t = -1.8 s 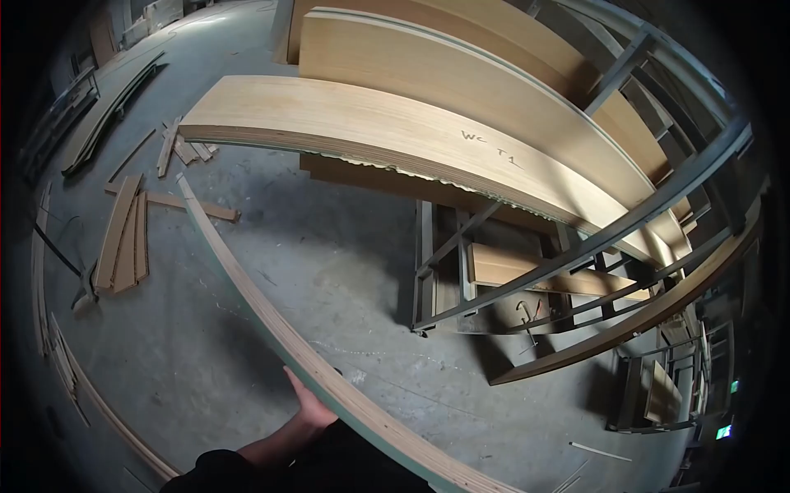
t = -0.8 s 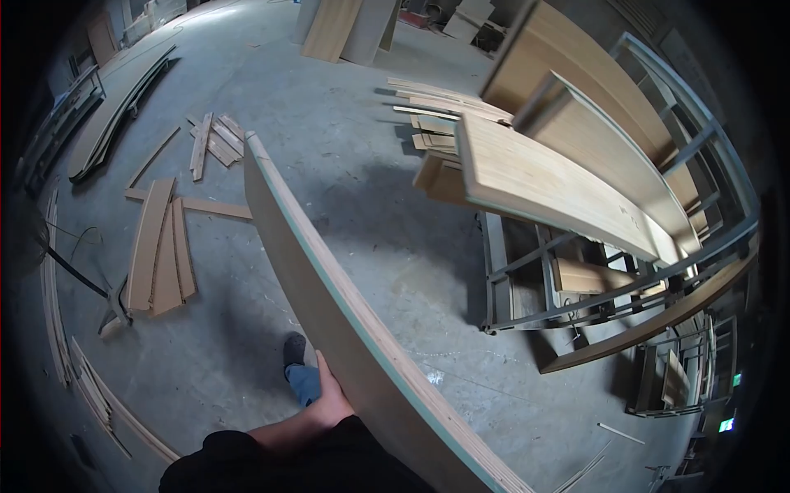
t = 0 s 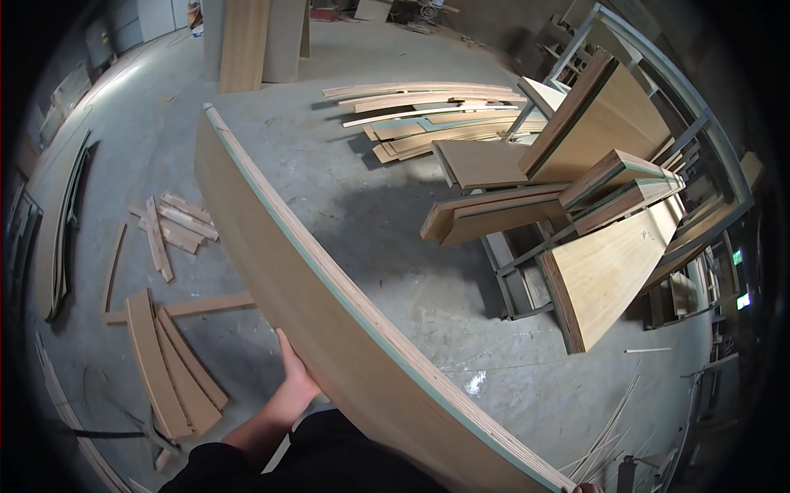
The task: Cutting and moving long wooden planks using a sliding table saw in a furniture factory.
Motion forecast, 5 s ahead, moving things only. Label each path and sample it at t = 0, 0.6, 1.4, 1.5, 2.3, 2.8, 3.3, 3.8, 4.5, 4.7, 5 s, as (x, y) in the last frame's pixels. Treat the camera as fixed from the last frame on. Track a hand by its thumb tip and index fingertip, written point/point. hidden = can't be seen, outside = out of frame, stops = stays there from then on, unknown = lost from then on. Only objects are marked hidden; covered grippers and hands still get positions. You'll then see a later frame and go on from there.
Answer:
long wooden plank with green-striped edge: (339, 333) (329, 121) (326, 68) (320, 64) (336, 76) (185, 107) (387, 50) (387, 59) (454, 103) (465, 108) (473, 111)
left hand: (278, 329)/(320, 320) (288, 126)/(317, 136) (300, 66)/(315, 83) (297, 61)/(310, 79) (326, 66)/(324, 90) (256, 84)/(274, 84) (375, 40)/(371, 54) (375, 48)/(371, 60) (446, 87)/(435, 96) (455, 94)/(444, 102) (465, 99)/(453, 106)
right hand: (582, 484)/(579, 487) (513, 273)/(509, 290) (234, 135)/(223, 151) (199, 133)/(186, 149) (127, 126)/(117, 146) (112, 135)/(99, 150) (253, 41)/(237, 50) (248, 57)/(231, 61) (372, 89)/(357, 92) (393, 96)/(378, 99) (412, 99)/(400, 102)

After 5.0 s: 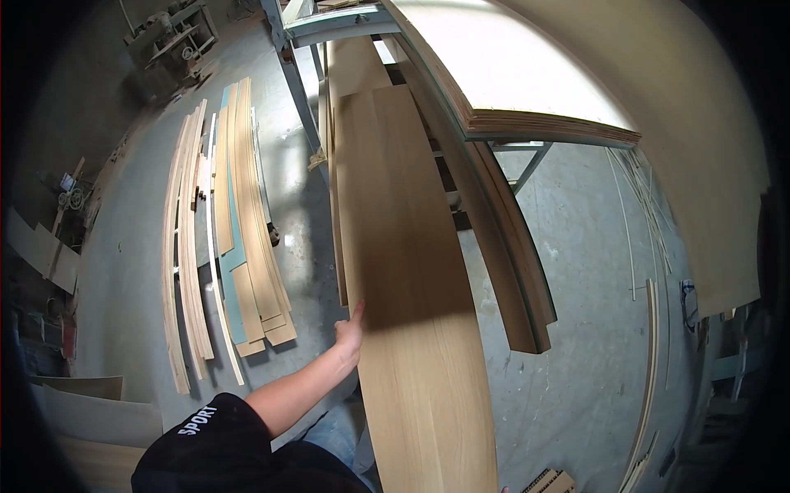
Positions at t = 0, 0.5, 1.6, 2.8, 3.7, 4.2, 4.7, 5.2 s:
long wooden plank with green-striped edge: (415, 296) (410, 268) (394, 280) (583, 475) (504, 468) (446, 307) (324, 137) (327, 92)
left hand: (358, 303)/(355, 322) (363, 271)/(348, 296) (374, 377)/(380, 378) (485, 463)/(489, 456) (439, 466)/(443, 457) (336, 417)/(331, 420) (206, 404)/(208, 407) (206, 419)/(207, 414)
right hand: (508, 492)/outside (496, 456)/(490, 465) (469, 439)/(469, 448) outside outside outside/(477, 491) (370, 327)/(390, 324) (386, 291)/(400, 303)

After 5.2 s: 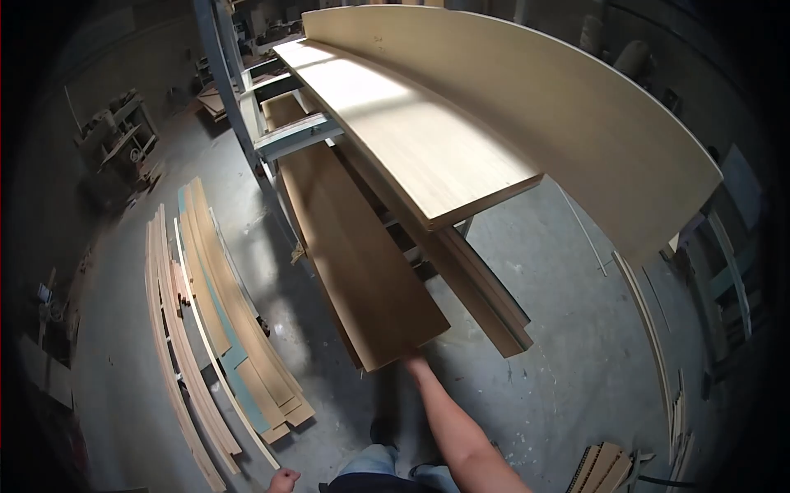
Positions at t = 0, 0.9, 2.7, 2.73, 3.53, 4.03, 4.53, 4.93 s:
long wooden plank with green-striped edge: (339, 228) (658, 382) hidden hidden hidden hidden hidden hidden
metal sliding saw table with crosscut fence: hidden (665, 153) (665, 153) (665, 153) (665, 153) (665, 153) (671, 115) (668, 113)
left hand: (298, 473)/(295, 471) (676, 468)/(681, 449) (674, 212)/(672, 215) (673, 205)/(671, 207) (651, 149)/(650, 151) (638, 124)/(637, 125) (655, 118)/(655, 116) (653, 117)/(652, 115)

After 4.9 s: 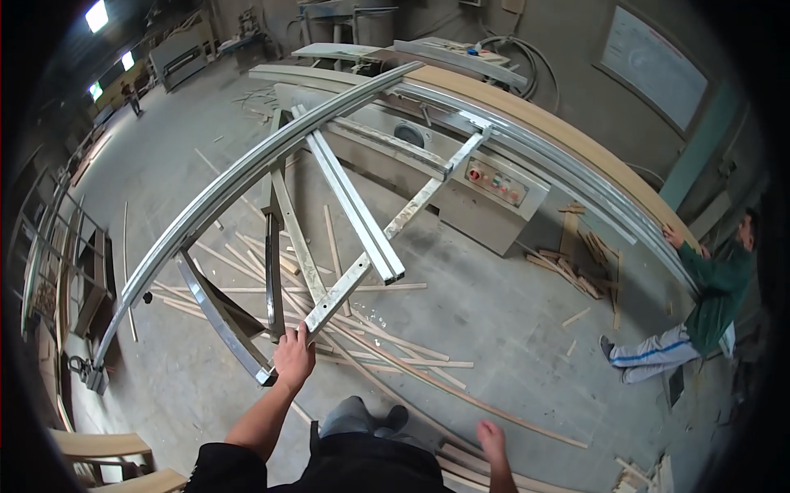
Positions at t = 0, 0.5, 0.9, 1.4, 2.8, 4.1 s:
long oak-veneer plank: (562, 132) (562, 132) (562, 132) (562, 132) (496, 52) (462, 43)
metal sliding saw table with crosscut fence: (481, 126) (456, 125) (471, 94) (550, 96) (476, 48) (442, 41)
left hand: (313, 346)/(303, 326) (301, 325)/(298, 310) (328, 260)/(322, 258) (519, 115)/(512, 114) (453, 40)/(445, 37) (420, 36)/(413, 34)
right hand: (479, 426)/(478, 424) (425, 377)/(427, 374) (451, 234)/(453, 232) (567, 154)/(566, 156) (525, 69)/(523, 69) (491, 57)/(489, 55)

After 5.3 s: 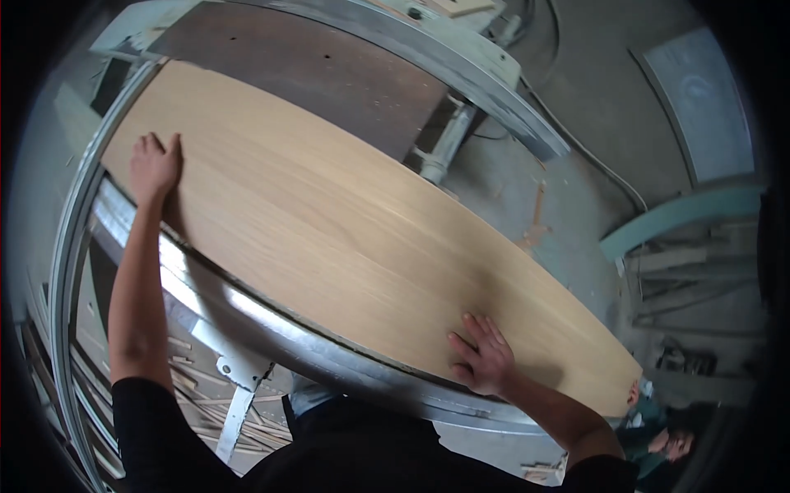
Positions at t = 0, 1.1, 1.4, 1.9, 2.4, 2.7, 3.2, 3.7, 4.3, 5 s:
long oak-veneer plank: (395, 253) (80, 233) (73, 229) (67, 209) (74, 191) (94, 155) (113, 177) (114, 202) (127, 225) (126, 244)
metal sliding saw table with crosscut fence: (228, 314) (61, 300) (57, 300) (55, 283) (59, 264) (66, 230) (74, 231) (76, 246) (89, 263) (94, 280)
left hand: (174, 137)/(152, 138) (51, 169)/(40, 168) (45, 175)/(36, 174) (49, 167)/(40, 167) (60, 149)/(50, 150) (72, 132)/(62, 133) (80, 145)/(71, 146) (72, 162)/(63, 165) (75, 181)/(66, 182) (73, 198)/(64, 198)
right hand: (455, 365)/(454, 337) (208, 412)/(205, 373) (190, 406)/(179, 364) (173, 379)/(168, 335) (156, 336)/(154, 293) (155, 258)/(153, 212) (149, 248)/(149, 216) (130, 254)/(132, 225) (137, 271)/(136, 245) (133, 288)/(131, 263)

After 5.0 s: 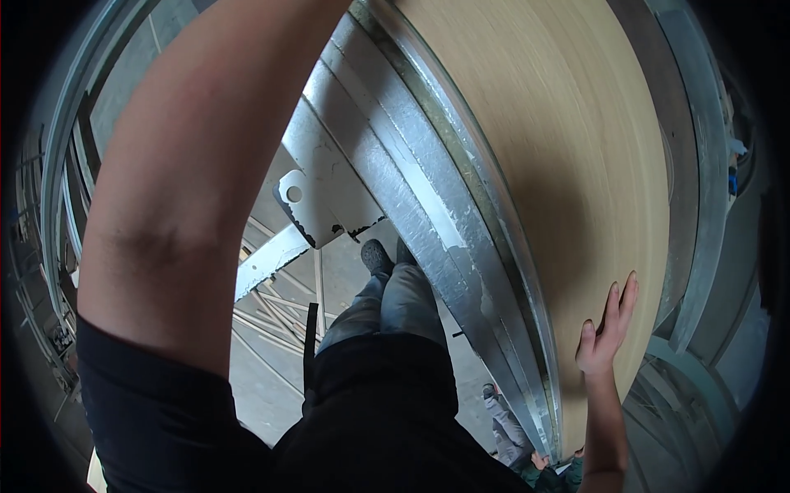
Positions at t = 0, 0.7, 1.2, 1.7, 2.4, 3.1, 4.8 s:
long oak-veneer plank: (586, 197) (684, 209) (683, 216) (690, 219) (674, 119) (656, 137) (603, 127)
metal sliding saw table with crosscut fence: (395, 166) (619, 164) (631, 179) (637, 177) (543, 47) (479, 65) (385, 4)
right hand: (592, 321)/(617, 281) (652, 302)/(668, 273) (657, 299)/(671, 270) (659, 302)/(674, 272) (662, 257)/(677, 219) (679, 264)/(693, 226) unknown

